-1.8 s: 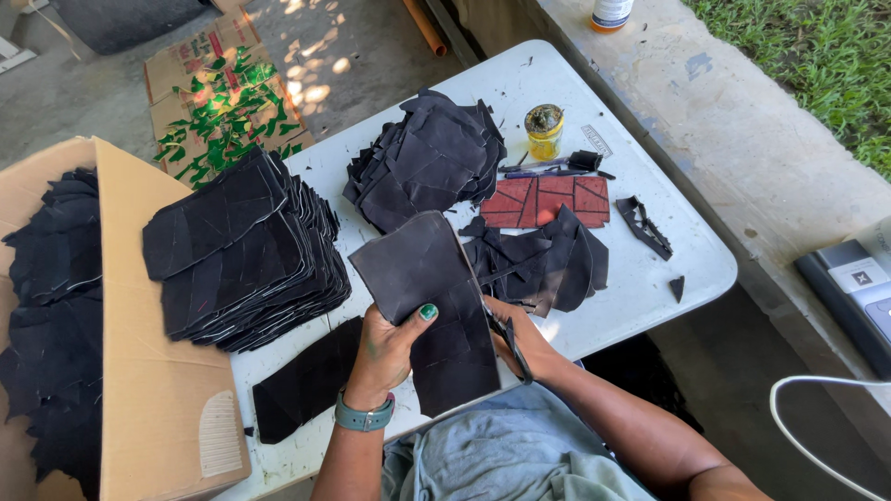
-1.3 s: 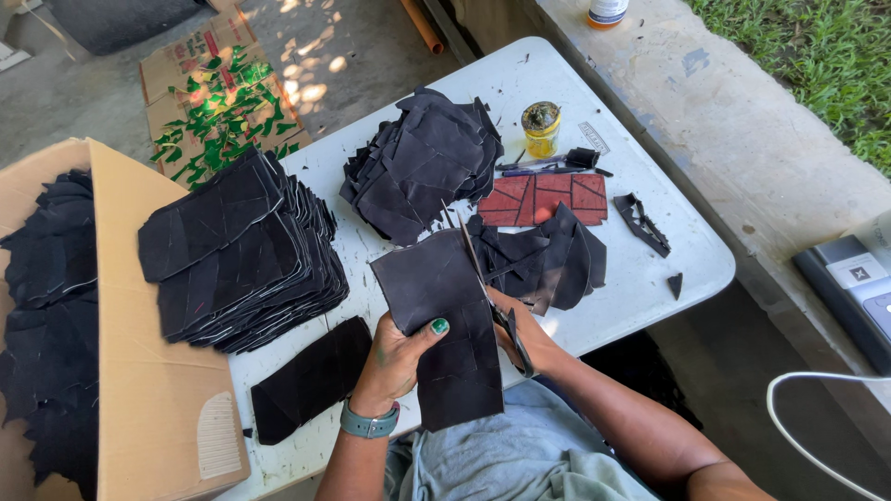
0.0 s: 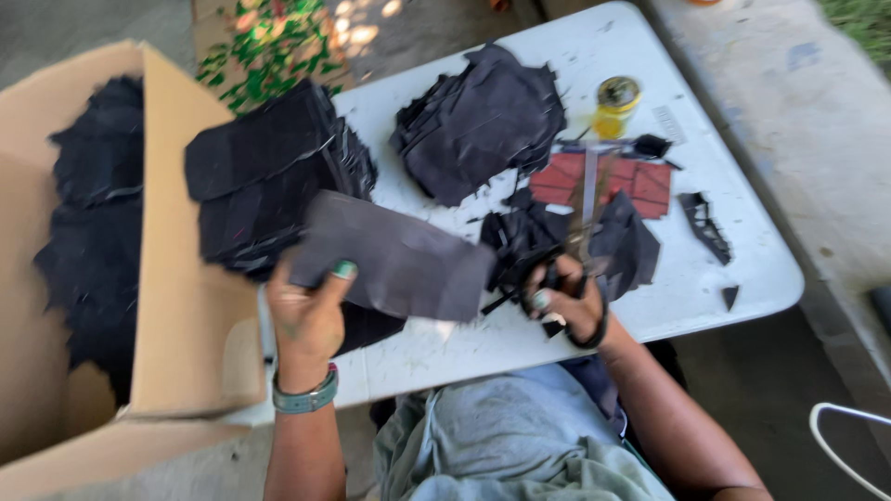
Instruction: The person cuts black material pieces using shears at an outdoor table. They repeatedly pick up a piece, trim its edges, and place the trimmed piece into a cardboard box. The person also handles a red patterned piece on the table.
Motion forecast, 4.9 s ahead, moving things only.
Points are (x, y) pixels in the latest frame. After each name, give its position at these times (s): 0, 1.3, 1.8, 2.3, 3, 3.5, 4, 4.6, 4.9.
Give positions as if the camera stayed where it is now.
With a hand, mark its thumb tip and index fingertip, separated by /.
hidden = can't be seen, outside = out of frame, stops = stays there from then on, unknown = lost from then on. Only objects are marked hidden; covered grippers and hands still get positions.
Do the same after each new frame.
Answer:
large black-handled shears: (579, 250) (659, 236) (636, 233) (627, 217) (512, 244) (501, 244) (561, 226) (523, 280) (514, 283)
black patchwork leather piece: (393, 259) (356, 329) stops
black patchwork leather piece: (480, 122) (480, 122) (488, 119) (483, 157) (425, 170) (422, 206) (436, 220) (385, 156) (387, 160)
left hand: (345, 273)/(331, 251) (437, 273)/(410, 238) (464, 161)/(436, 128) (525, 233)/(509, 205) (459, 189)/(469, 168) (463, 238)/(470, 223) (471, 279)/(478, 258) (408, 203)/(394, 164) (409, 208)/(405, 177)
right hand: (539, 295)/(537, 282) (618, 260)/(610, 260) (591, 263)/(588, 261) (557, 245)/(559, 228) (493, 280)/(490, 272) (485, 272)/(479, 252) (529, 259)/(508, 247) (509, 310)/(512, 299) (504, 314)/(508, 302)

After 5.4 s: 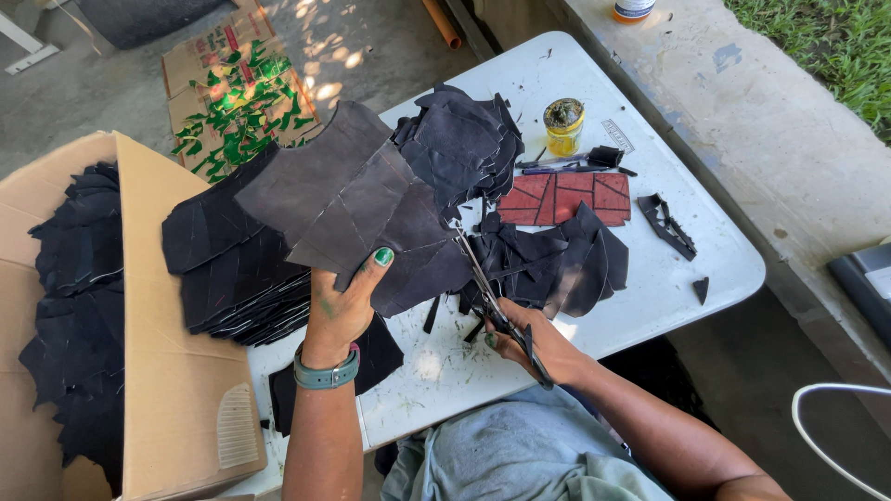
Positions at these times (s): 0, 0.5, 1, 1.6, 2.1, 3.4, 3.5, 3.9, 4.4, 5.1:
large black-handled shears: (496, 312) (496, 306) (497, 309) (504, 309) (514, 325) (512, 300) (513, 299) (512, 293) (541, 276) (512, 259)
black patchwork leather piece: (355, 212) (380, 225) (378, 227) (405, 245) (418, 264) (458, 325) (456, 327) (438, 336) (409, 348) (371, 261)
left hand: (386, 254)/(379, 230) (397, 268)/(391, 239) (402, 270)/(395, 244) (421, 285)/(415, 256) (412, 271)/(415, 256) (453, 325)/(457, 291) (452, 325)/(454, 289) (424, 307)/(416, 267) (402, 310)/(394, 260) (420, 274)/(412, 252)
right hand: (489, 340)/(498, 333) (493, 341)/(496, 329) (489, 333)/(499, 331) (490, 328)/(486, 325) (489, 335)/(481, 330) (499, 316)/(490, 282) (493, 316)/(481, 304) (500, 326)/(502, 316) (523, 314)/(536, 318) (488, 296)/(485, 294)

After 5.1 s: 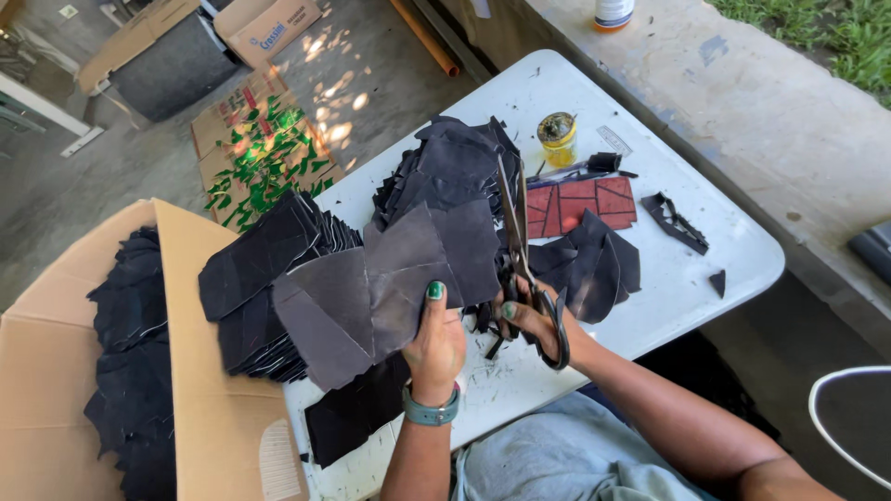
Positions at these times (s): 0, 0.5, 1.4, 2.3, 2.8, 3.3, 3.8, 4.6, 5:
large black-handled shears: (522, 271) (502, 300) (510, 300) (520, 321) (519, 326) (515, 322) (523, 325) (524, 324) (517, 317)
black patchwork leather piece: (387, 289) (379, 296) (399, 313) (373, 271) (378, 280) (396, 285) (415, 287) (449, 322) (447, 310)
left hand: (435, 297)/(425, 276) (432, 294)/(419, 278) (449, 310)/(442, 294) (404, 293)/(399, 271) (405, 296)/(398, 272) (422, 304)/(414, 276) (419, 302)/(413, 267) (444, 308)/(439, 285) (442, 301)/(437, 279)
right hand: (502, 311)/(500, 309) (489, 332)/(493, 318) (492, 326)/(498, 339) (519, 355)/(523, 340) (524, 355)/(535, 358) (521, 356)/(531, 357) (519, 346)/(527, 354) (523, 344)/(510, 333) (521, 339)/(527, 345)

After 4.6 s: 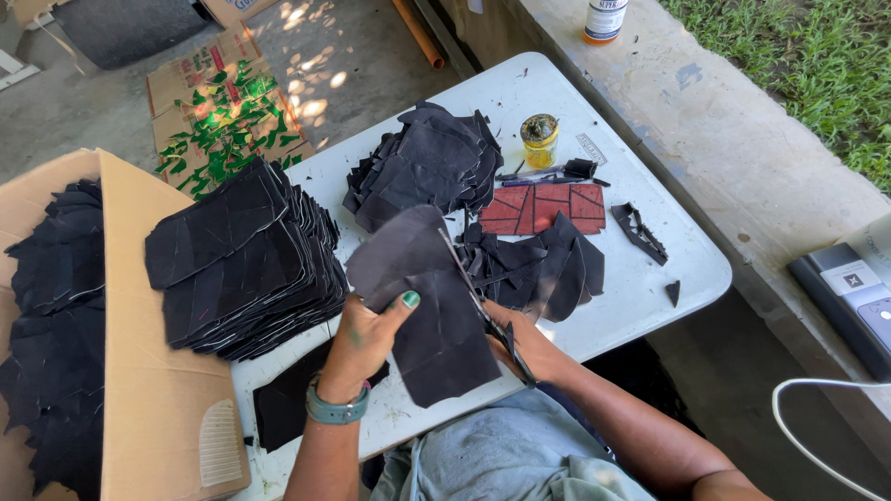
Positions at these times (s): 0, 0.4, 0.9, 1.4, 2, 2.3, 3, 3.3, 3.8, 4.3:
large black-handled shears: (487, 317) (481, 310) (487, 308) (499, 281) (535, 261) (557, 256) (658, 228) (655, 235) (646, 233) (640, 232)
black patchwork leather piece: (422, 303) (420, 290) (443, 315) (448, 315) (328, 334) (305, 382) (305, 389) stops
left hand: (411, 295)/(408, 271) (410, 287)/(407, 265) (429, 298)/(426, 275) (432, 302)/(431, 278) (307, 344)/(292, 329) (287, 393)/(258, 391) (304, 442)/(243, 411) (459, 362)/(420, 303) (513, 346)/(491, 287) (412, 207)/(379, 170)
right hand: (485, 337)/(473, 325) (483, 333)/(488, 339) (475, 324)/(471, 328) (478, 314)/(474, 319) (507, 317)/(507, 306) (527, 298)/(525, 290) (620, 262)/(615, 259) (617, 261)/(615, 264) (604, 256)/(605, 257) (595, 252)/(596, 252)

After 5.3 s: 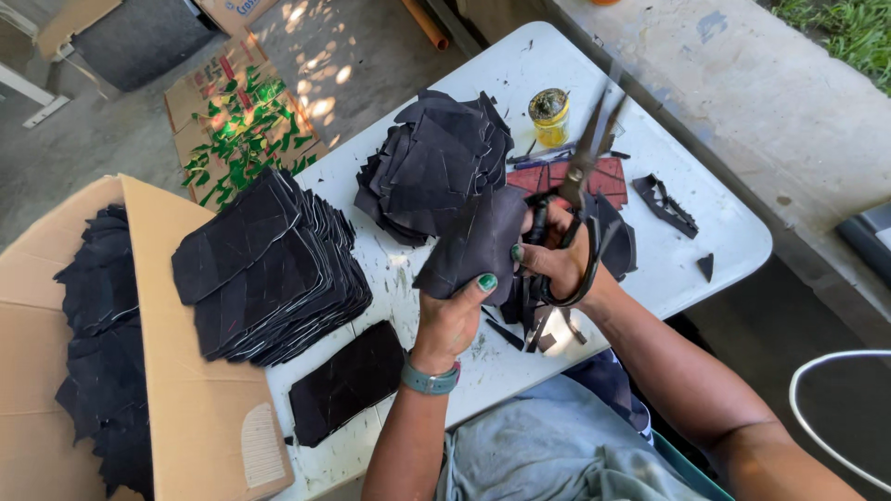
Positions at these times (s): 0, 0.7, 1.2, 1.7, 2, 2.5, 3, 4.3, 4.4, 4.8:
large black-handled shears: (575, 192) (488, 262) (504, 253) (521, 249) (505, 276) (507, 286) (516, 287) (511, 294) (512, 293) (518, 290)
black patchwork leather piece: (473, 245) (430, 226) (427, 239) (404, 237) (361, 210) (373, 206) (423, 234) (452, 281) (450, 281) (469, 306)
left hand: (489, 279)/(475, 231) (452, 248)/(435, 218) (462, 270)/(447, 235) (412, 267)/(390, 234) (384, 257)/(376, 235) (384, 257)/(383, 236) (420, 279)/(412, 258) (421, 280)/(417, 251) (422, 280)/(418, 251) (443, 298)/(440, 268)
right hand: (515, 248)/(519, 229) (476, 299)/(472, 290) (484, 280)/(491, 298) (493, 286)/(498, 285) (501, 323)/(507, 305) (507, 322)/(523, 324) (501, 315)/(492, 289) (504, 321)/(488, 293) (507, 312)/(500, 310) (510, 308)/(490, 273)

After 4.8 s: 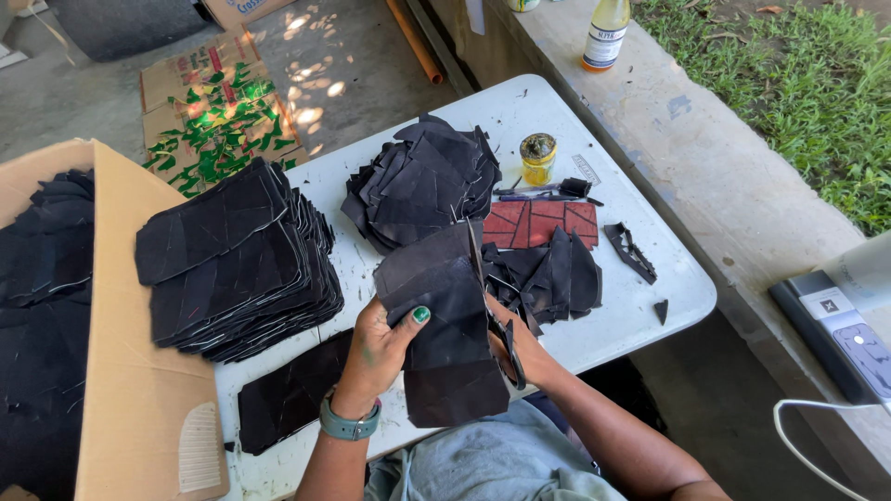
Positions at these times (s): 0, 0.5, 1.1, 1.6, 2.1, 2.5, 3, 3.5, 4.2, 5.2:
large black-handled shears: (491, 315) (490, 302) (503, 293) (528, 244) (521, 253) (468, 299) (480, 320) (483, 330) stops
black patchwork leather piece: (443, 324) (435, 341) (399, 345) (436, 314) (373, 292) (349, 277) (389, 258) (403, 262) (388, 273) (374, 257)
left hand: (424, 311)/(423, 282) (426, 327)/(424, 287) (393, 324)/(399, 282) (425, 301)/(451, 266) (453, 283)/(456, 254) (425, 283)/(416, 261) (388, 286)/(385, 271) (390, 302)/(399, 255) (356, 262)/(365, 241) (373, 274)/(368, 250)
right hand: (482, 330)/(467, 295) (479, 328)/(469, 285) (504, 326)/(517, 334) (473, 283)/(473, 269) (481, 291)/(484, 284) (464, 336)/(467, 330) (483, 362)/(477, 347) (482, 365)/(487, 352) (487, 358)/(495, 358) (483, 357)/(488, 357)

